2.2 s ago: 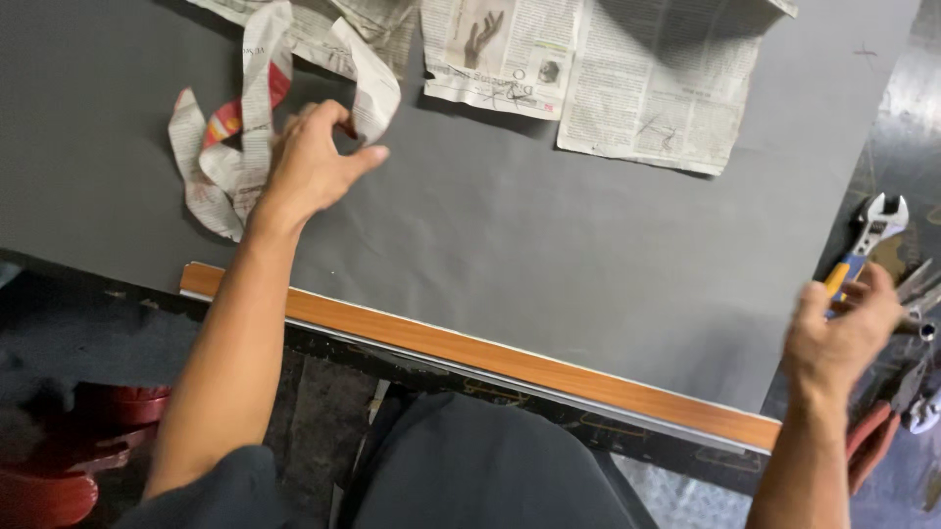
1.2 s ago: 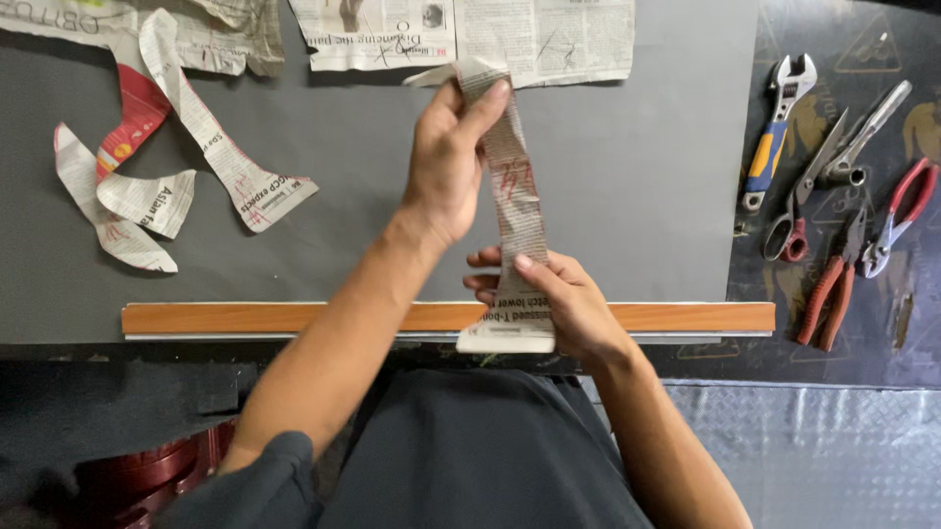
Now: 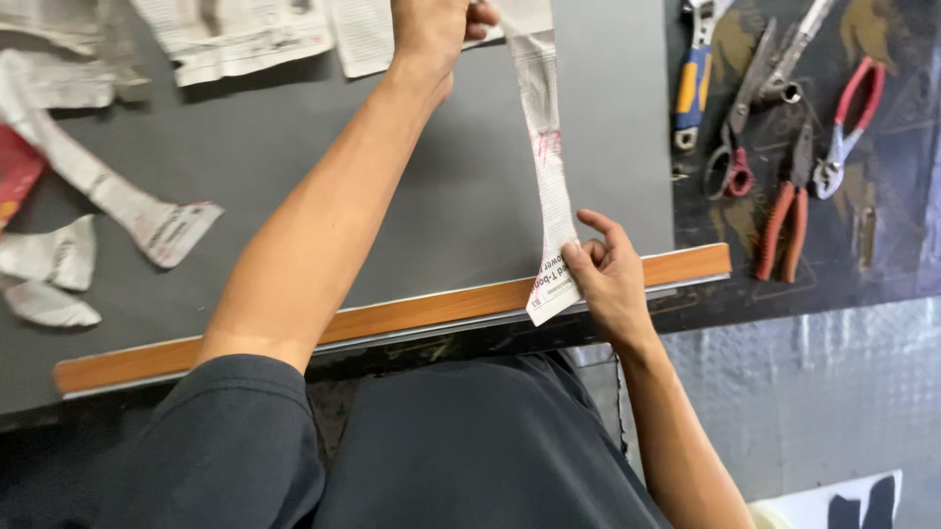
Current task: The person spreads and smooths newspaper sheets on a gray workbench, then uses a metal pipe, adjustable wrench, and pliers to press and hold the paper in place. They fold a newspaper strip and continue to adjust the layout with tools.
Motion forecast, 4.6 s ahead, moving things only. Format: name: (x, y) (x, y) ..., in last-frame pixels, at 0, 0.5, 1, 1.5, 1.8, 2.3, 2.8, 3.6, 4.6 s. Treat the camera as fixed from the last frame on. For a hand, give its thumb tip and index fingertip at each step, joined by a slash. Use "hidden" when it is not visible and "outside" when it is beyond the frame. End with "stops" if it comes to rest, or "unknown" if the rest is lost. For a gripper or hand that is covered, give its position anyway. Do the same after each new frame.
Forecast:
long curved newspaper strip with bold 'fetch lower' headline: (548, 154) (585, 139) (581, 150) (582, 149) (584, 151) (586, 152) (583, 150) (574, 143) (627, 127)
long curved newspaper strip with 'GCP expects' headline: (96, 179) (96, 179) (96, 179) (96, 179) (96, 179) (96, 179) (96, 179) (96, 179) (66, 170)
long wood-grain straightedge: (412, 316) (412, 316) (412, 316) (389, 339) (394, 342) (400, 341) (383, 325) stops
right hand: (569, 248)/(580, 220) (590, 247)/(606, 229) (591, 251)/(601, 239) (603, 287)/(620, 263) (604, 323)/(616, 287) (605, 337)/(614, 299) (598, 271)/(597, 239) (579, 291)/(589, 242) (542, 211)/(542, 177)

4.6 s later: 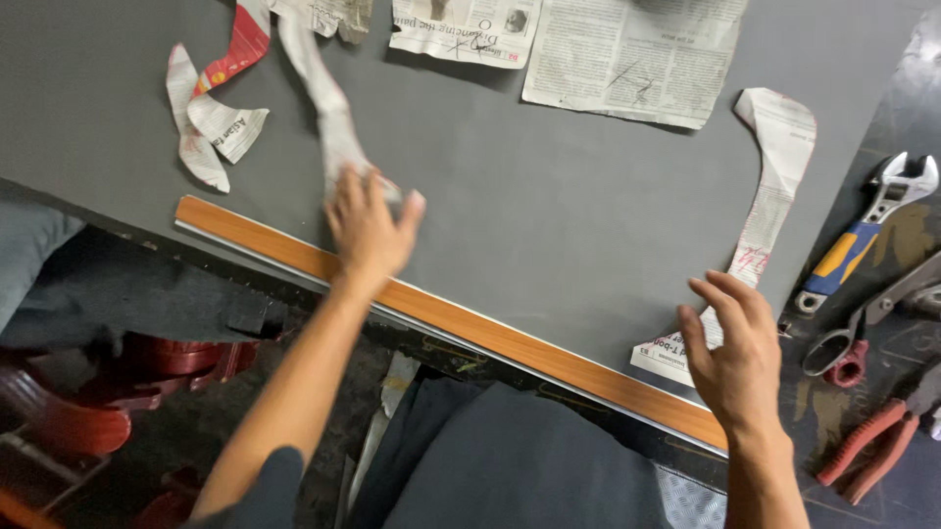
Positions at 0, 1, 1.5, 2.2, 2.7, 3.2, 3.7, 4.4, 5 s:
long curved newspaper strip with bold 'fetch lower' headline: (756, 250) (756, 250) (756, 250) (756, 250) (756, 250) (756, 250) (756, 250) (756, 250) (774, 287)
long curved newspaper strip with 'GCP expects' headline: (335, 118) (492, 194) (524, 210) (498, 204) (477, 231) (505, 243) (496, 233) stops
twisted newspaper strip with red print: (228, 65) (242, 79) (387, 154) (391, 168) (455, 172) (459, 162) (467, 180) stops
short pointed newspaper strip: (188, 132) (190, 102) (360, 177) (399, 242) (414, 189) (415, 247) (425, 251) stops
chrome socket wrench: (912, 287) (912, 287) (912, 287) (912, 287) (912, 287) (912, 287) (912, 287) outside (827, 264)
left hand: (416, 197)/(368, 164) (267, 118)/(203, 83) (422, 224)/(403, 183) (406, 228)/(363, 175) (448, 229)/(421, 181) (506, 221)/(505, 165) (744, 343)/(781, 305) (743, 358)/(777, 316) (741, 356)/(768, 314)
right hand: (683, 311)/(697, 282) (527, 300)/(519, 252) (544, 291)/(539, 255) (523, 279)/(514, 247) (617, 299)/(623, 263) (929, 438)/(939, 426) outside outside (797, 325)/(819, 312)

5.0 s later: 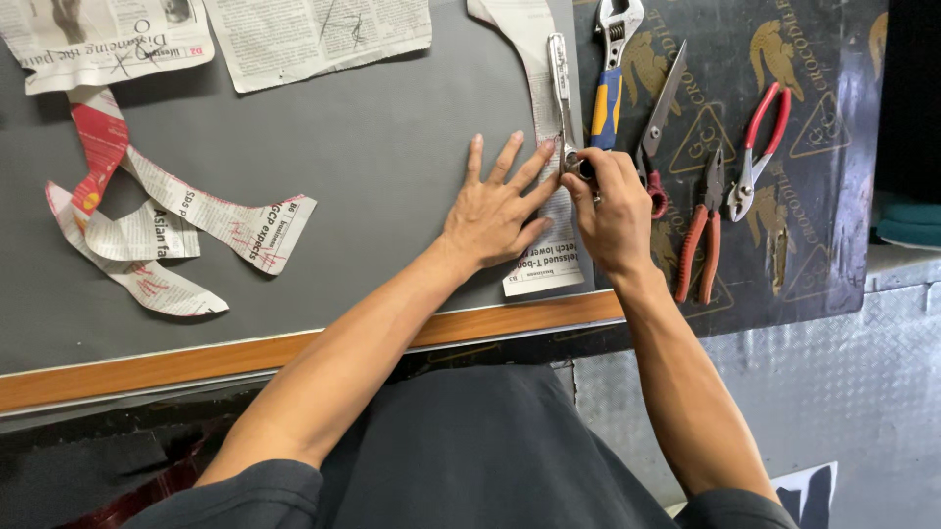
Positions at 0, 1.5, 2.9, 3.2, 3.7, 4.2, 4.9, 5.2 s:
long curved newspaper strip with bold 'fetch lower' headline: (548, 144) (554, 150) (551, 152) (558, 162) stops
long wood-grain straightedge: (316, 350) (316, 350) (316, 350) (316, 350) (316, 350) (316, 350) (351, 356) (344, 354)
chrome socket wrench: (565, 103) (542, 88) (542, 80) (539, 87) (551, 94) stops
left hand: (550, 222)/(556, 172) (515, 73)/(521, 22) (530, 91)/(511, 11) (547, 127)/(540, 19) (549, 127)/(536, 33) (542, 146)/(525, 95) (527, 285)/(553, 253) (524, 279)/(556, 247)
right hand: (569, 174)/(580, 154) (542, 162)/(561, 124) (545, 158)/(563, 119) (551, 166)/(576, 126) (550, 250)/(554, 216) (559, 283)/(565, 252) (551, 356)/(566, 316) (551, 347)/(569, 310)

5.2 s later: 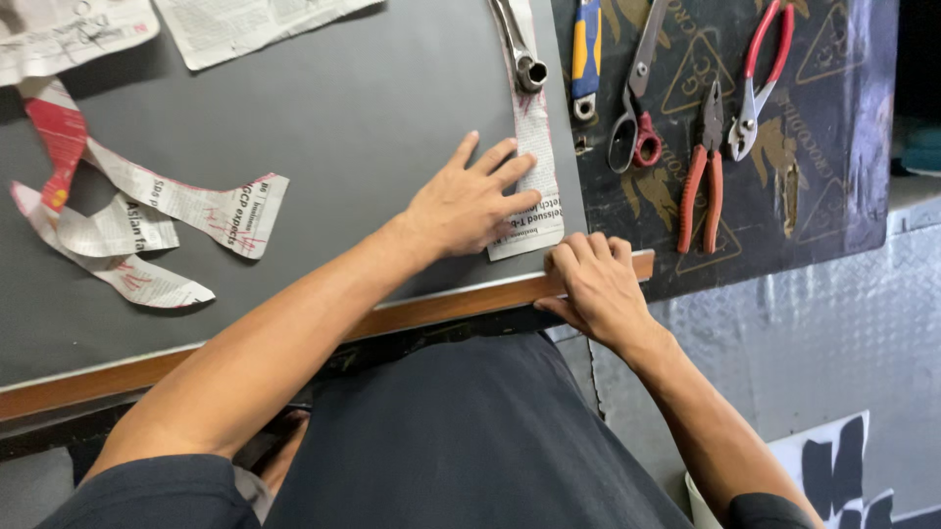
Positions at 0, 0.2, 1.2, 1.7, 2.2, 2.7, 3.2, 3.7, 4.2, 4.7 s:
long wood-grain straightedge: (331, 328) (331, 338) outside outside outside outside outside hidden hidden hidden
chrome socket wrench: (515, 32) (515, 32) (515, 32) (515, 32) (508, 3) outside outside (502, 2) (514, 12) (504, 11)
left hand: (506, 235)/(535, 199) (511, 225)/(532, 188) (396, 178)/(399, 130) (447, 122)/(435, 58) (502, 49)/outside (499, 65)/outside (491, 66)/outside (505, 59)/outside (512, 76)/outside (511, 76)/outside
right hand: (539, 302)/(554, 263) (531, 315)/(541, 275) outside outside (519, 84)/(544, 24) (521, 74)/(538, 40) (528, 75)/(543, 37) (522, 82)/(536, 50) (530, 85)/(545, 53) (523, 88)/(536, 55)

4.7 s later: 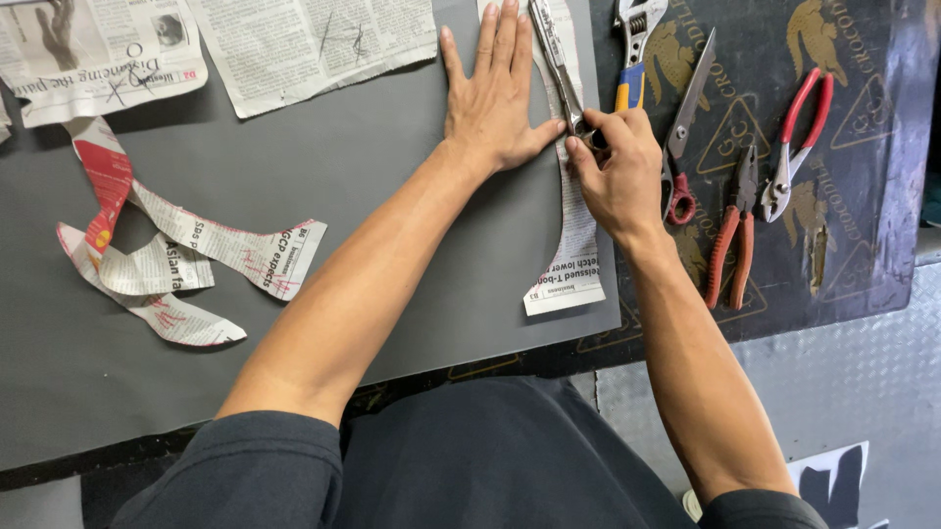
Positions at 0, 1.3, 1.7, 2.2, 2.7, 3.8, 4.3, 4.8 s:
long curved newspaper strip with bold 'fetch lower' headline: (572, 162) (575, 190) (578, 186) (572, 165) (569, 165) stops
chrome socket wrench: (560, 71) (568, 116) (569, 114) (574, 103) stops
left hand: (559, 127)/(517, 15) (555, 282)/(573, 220) (554, 295)/(579, 244) (545, 303)/(571, 272) (544, 299)/(568, 275) (536, 306)/(560, 281) stops
right hand: (572, 142)/(587, 112) (566, 167)/(575, 129) (566, 164)/(578, 120) (638, 216)/(641, 218) (592, 280)/(605, 296) (584, 286)/(593, 295) stops

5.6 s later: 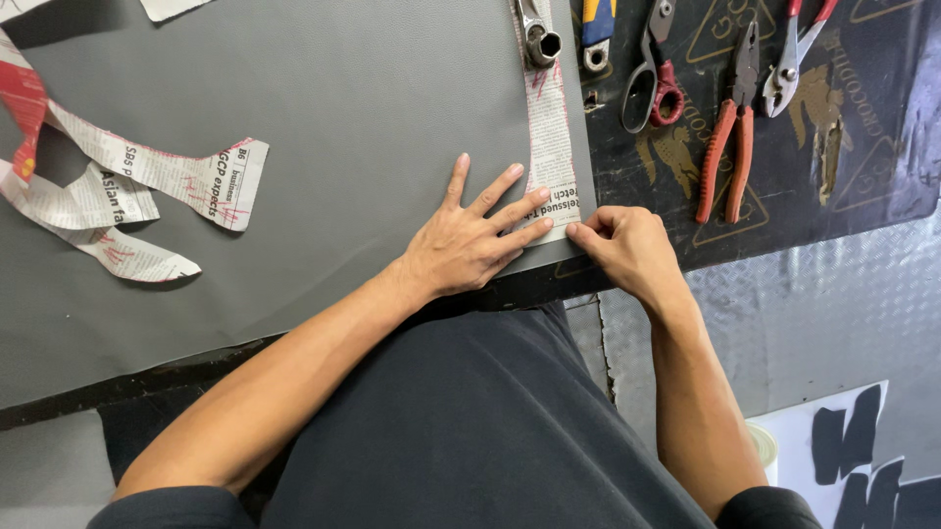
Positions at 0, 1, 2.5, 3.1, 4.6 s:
long curved newspaper strip with bold 'fetch lower' headline: (545, 85) (550, 88) (552, 50) stops
red-handled slip-joint pliers: (794, 44) (794, 44) outside outside (542, 107)
left hand: (523, 252)/(550, 223) (521, 252)/(550, 227) (522, 224)/(553, 203) (518, 225)/(548, 207) (511, 229)/(528, 206)
right hand: (573, 226)/(584, 235) (571, 229)/(587, 200) (785, 41)/(813, 21) (785, 40)/(777, 37) (530, 165)/(557, 130)

